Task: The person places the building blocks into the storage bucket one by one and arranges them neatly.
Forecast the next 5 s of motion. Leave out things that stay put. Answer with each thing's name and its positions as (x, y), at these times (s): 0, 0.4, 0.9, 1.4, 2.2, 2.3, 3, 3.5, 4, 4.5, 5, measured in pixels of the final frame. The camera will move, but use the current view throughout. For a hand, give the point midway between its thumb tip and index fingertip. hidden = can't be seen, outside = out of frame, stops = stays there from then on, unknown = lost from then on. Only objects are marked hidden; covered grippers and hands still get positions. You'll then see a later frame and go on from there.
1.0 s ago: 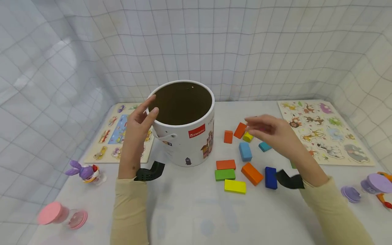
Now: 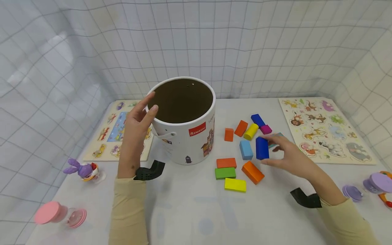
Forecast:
dark blue block: (262, 148) (198, 95) hidden hidden hidden hidden hidden hidden hidden hidden hidden
orange block: (253, 172) (253, 172) (253, 172) (253, 172) (255, 153) (249, 135) (179, 103) hidden hidden hidden hidden
light blue block: (246, 150) (246, 150) (246, 150) (246, 150) (246, 150) (246, 150) (246, 150) (246, 150) (244, 148) (252, 125) (188, 100)
right hand: (253, 148) (192, 98) (179, 91) (246, 143) (253, 149) (248, 132) (185, 91) (235, 126) (238, 149) (246, 127) (189, 95)

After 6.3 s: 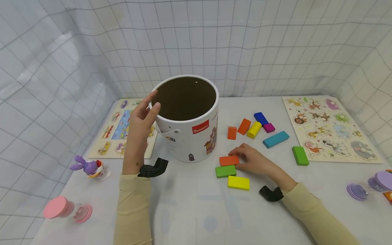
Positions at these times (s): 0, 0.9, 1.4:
red-orange block: (229, 161) (222, 94) (189, 100)
right hand: (226, 161) (220, 95) (189, 92)

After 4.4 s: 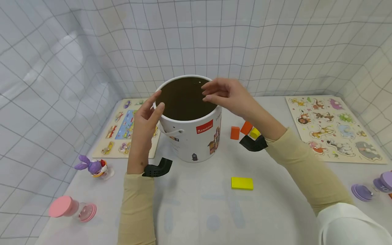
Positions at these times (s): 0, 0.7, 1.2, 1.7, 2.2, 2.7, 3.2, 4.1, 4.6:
bright yellow block: (242, 183) (242, 182) (235, 175) (241, 156) (207, 95) (195, 110) hidden hidden hidden
right hand: (199, 95) (231, 180) (226, 177) (233, 155) (201, 101) (186, 97) (227, 113) (294, 150) (296, 155)

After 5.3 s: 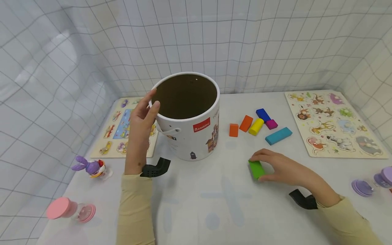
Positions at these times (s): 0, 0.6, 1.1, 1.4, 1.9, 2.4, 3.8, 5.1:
green block: (257, 169) (206, 100) hidden hidden hidden hidden hidden hidden
long teal block: (279, 136) (279, 136) (279, 136) (279, 136) (279, 136) (273, 137) (202, 98) hidden
right hand: (247, 170) (203, 100) (186, 93) (217, 99) (263, 125) (265, 133) (209, 108) (248, 111)

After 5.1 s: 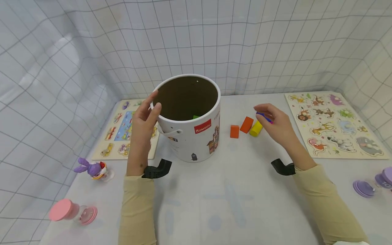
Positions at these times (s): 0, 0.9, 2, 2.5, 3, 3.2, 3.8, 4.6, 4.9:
small magenta block: hidden (269, 127) (240, 102) (197, 99) hidden hidden hidden hidden hidden
dark blue block: (264, 116) (264, 116) (264, 116) (264, 116) (264, 116) (264, 116) (266, 118) (269, 116) (265, 101)
right hand: (249, 113) (258, 127) (233, 103) (188, 100) (199, 104) (221, 106) (262, 117) (265, 116) (260, 100)

